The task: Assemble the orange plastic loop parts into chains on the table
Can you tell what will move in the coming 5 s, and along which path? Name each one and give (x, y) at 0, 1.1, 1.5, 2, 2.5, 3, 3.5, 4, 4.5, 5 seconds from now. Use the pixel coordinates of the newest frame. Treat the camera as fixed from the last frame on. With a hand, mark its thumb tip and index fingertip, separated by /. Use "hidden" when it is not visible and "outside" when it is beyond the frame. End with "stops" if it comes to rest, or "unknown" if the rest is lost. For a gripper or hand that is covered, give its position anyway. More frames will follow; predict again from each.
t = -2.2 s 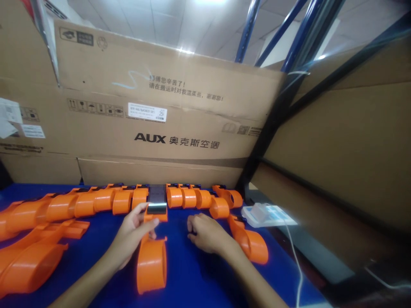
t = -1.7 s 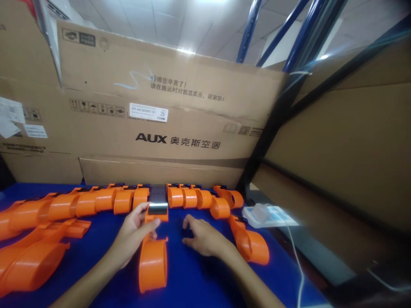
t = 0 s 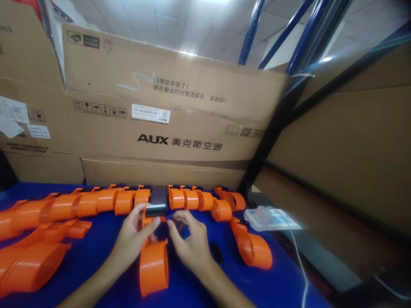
orange tape dispenser body: (154, 258) (148, 261) (152, 270) (146, 268) (139, 255) (132, 239) (140, 244) (151, 254) (162, 237) (142, 217)
small blue side cover: (172, 220) (166, 220) (170, 223) (163, 218) (146, 207) (128, 195) (136, 199) (145, 205) (147, 209) hidden
translucent blue guard plate: hidden hidden hidden hidden (137, 278) (137, 278) (161, 219) (163, 211) (161, 213) (160, 226)
left hand: (159, 217)/(156, 208) (159, 218)/(155, 204) (167, 230)/(164, 206) (165, 222)/(164, 207) unknown
right hand: (170, 221)/(170, 219) (173, 219)/(173, 220) (172, 216)/(167, 201) (165, 219)/(170, 212) (154, 238)/(164, 249) (159, 241)/(162, 250) (169, 227)/(172, 237) (172, 213)/(172, 216) (171, 220)/(171, 207) (166, 241)/(168, 208)

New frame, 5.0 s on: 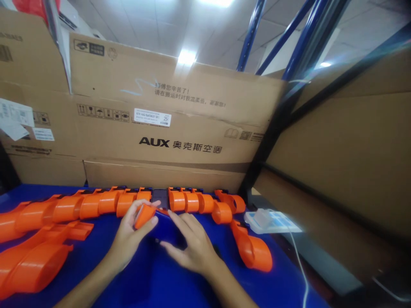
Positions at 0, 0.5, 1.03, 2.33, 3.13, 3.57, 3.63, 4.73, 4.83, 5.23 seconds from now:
orange tape dispenser body: (146, 217) (151, 213) (176, 255) (203, 238) stops
orange tape dispenser body: (42, 261) (42, 261) (42, 261) hidden (149, 250) (130, 237) (129, 238) (138, 257) (137, 257) (140, 261)
left hand: (156, 217)/(151, 203) (152, 216)/(152, 200) (164, 221)/(164, 208) unknown
right hand: (167, 243)/(169, 210) (172, 236)/(174, 207) (187, 252)/(180, 218) (175, 257)/(168, 238) (163, 206)/(162, 216) (161, 237)/(156, 233) (160, 241)/(156, 239) (171, 207)/(170, 208) (171, 208)/(170, 209) (170, 210)/(168, 212)

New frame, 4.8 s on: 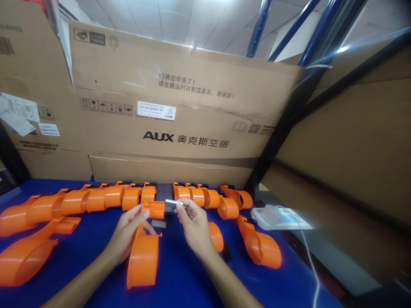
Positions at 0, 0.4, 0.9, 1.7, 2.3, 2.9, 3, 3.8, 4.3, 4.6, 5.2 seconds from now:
orange tape dispenser body: (144, 252) (146, 255) (145, 255) (153, 254) (131, 239) (135, 243) (140, 246) (128, 238) (131, 240) (130, 239) (139, 247)
metal cutter blade: (173, 202) (171, 204) (174, 203) (165, 203) (144, 193) (146, 196) (148, 197) hidden hidden hidden hidden
black plastic roller: hidden hidden hidden hidden hidden (162, 201) (161, 194) (139, 195) (140, 197) (137, 196) (146, 202)
left hand: (150, 209)/(151, 208) (151, 211)/(152, 207) (150, 211)/(152, 207) (155, 215)/(159, 207) (138, 200)/(137, 212) (142, 205)/(144, 204) (145, 206)/(147, 201) (138, 201)/(137, 212) (142, 203)/(138, 204) (140, 202)/(136, 205) (146, 208)/(146, 203)
right hand: (177, 203)/(176, 205) (176, 205)/(174, 207) (179, 203)/(176, 205) (172, 209)/(170, 196) (155, 215)/(154, 216) (164, 204)/(165, 202) (166, 201)/(165, 195) (163, 209)/(161, 209) (151, 229)/(156, 228) (163, 221)/(162, 224) (208, 222)/(211, 220)

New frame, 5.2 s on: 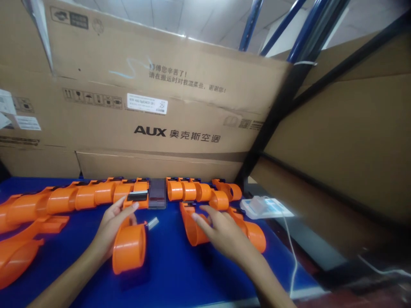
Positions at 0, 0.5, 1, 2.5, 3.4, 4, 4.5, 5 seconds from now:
orange tape dispenser body: (130, 240) (131, 245) (137, 249) (141, 260) (118, 240) (125, 246) (126, 252) (143, 237)
black plastic roller: (137, 197) (140, 199) (142, 202) (144, 205) hidden hidden hidden hidden
small blue side cover: hidden (207, 256) (194, 258) (153, 207) (110, 196) (126, 200) (122, 203) (126, 201)
translucent blue guard plate: (137, 270) (137, 270) (137, 270) (137, 270) (137, 270) (151, 213) (155, 207) (147, 200)
left hand: (138, 203)/(138, 198) (143, 206)/(143, 199) (146, 210)/(145, 202) (149, 213)/(148, 197) (109, 191)/(127, 186) (127, 193)/(136, 189) (126, 197)/(138, 191) (129, 199)/(141, 191)
right hand: (199, 213)/(202, 212) (210, 260)/(215, 256) (186, 255)/(184, 243) (161, 202)/(158, 199) (143, 229)/(153, 233) (158, 205)/(160, 218) (163, 195)/(162, 198) (156, 200)/(151, 186)

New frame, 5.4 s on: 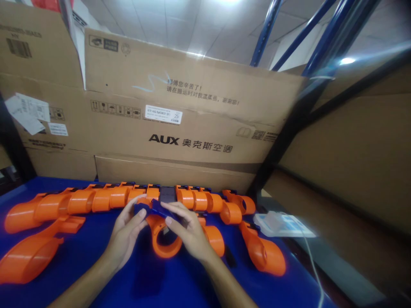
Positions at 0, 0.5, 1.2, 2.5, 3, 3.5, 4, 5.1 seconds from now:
orange tape dispenser body: (164, 235) (162, 234) (134, 214) hidden (97, 246) stops
orange tape dispenser body: (35, 255) (35, 255) (35, 255) (35, 255) (100, 246) (132, 242) (149, 251) (142, 243)
translucent blue guard plate: (164, 210) (161, 211) (153, 224) hidden hidden hidden hidden hidden
right hand: (168, 217)/(163, 201) (166, 219)/(161, 202) (156, 240)/(159, 206) (177, 210)/(168, 212) (175, 209)/(169, 217) (167, 212)/(159, 202) (176, 204)/(165, 206) (174, 213)/(171, 208)

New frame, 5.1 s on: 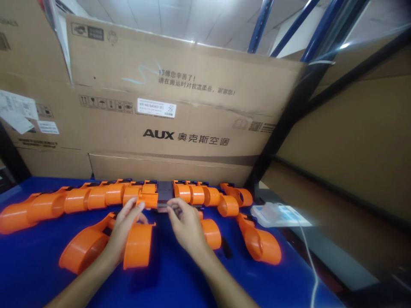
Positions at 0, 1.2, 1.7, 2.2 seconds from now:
orange tape dispenser body: (139, 238) (147, 244) (139, 249) (140, 256)
metal cutter blade: (164, 205) (159, 196) (156, 197) (160, 201)
left hand: (145, 202)/(140, 204) (152, 209)/(154, 207) (150, 209)/(149, 216) (155, 212)/(154, 216)
right hand: (170, 208)/(167, 203) (167, 208)/(167, 189) (197, 207)/(197, 193) (207, 225)/(196, 209)

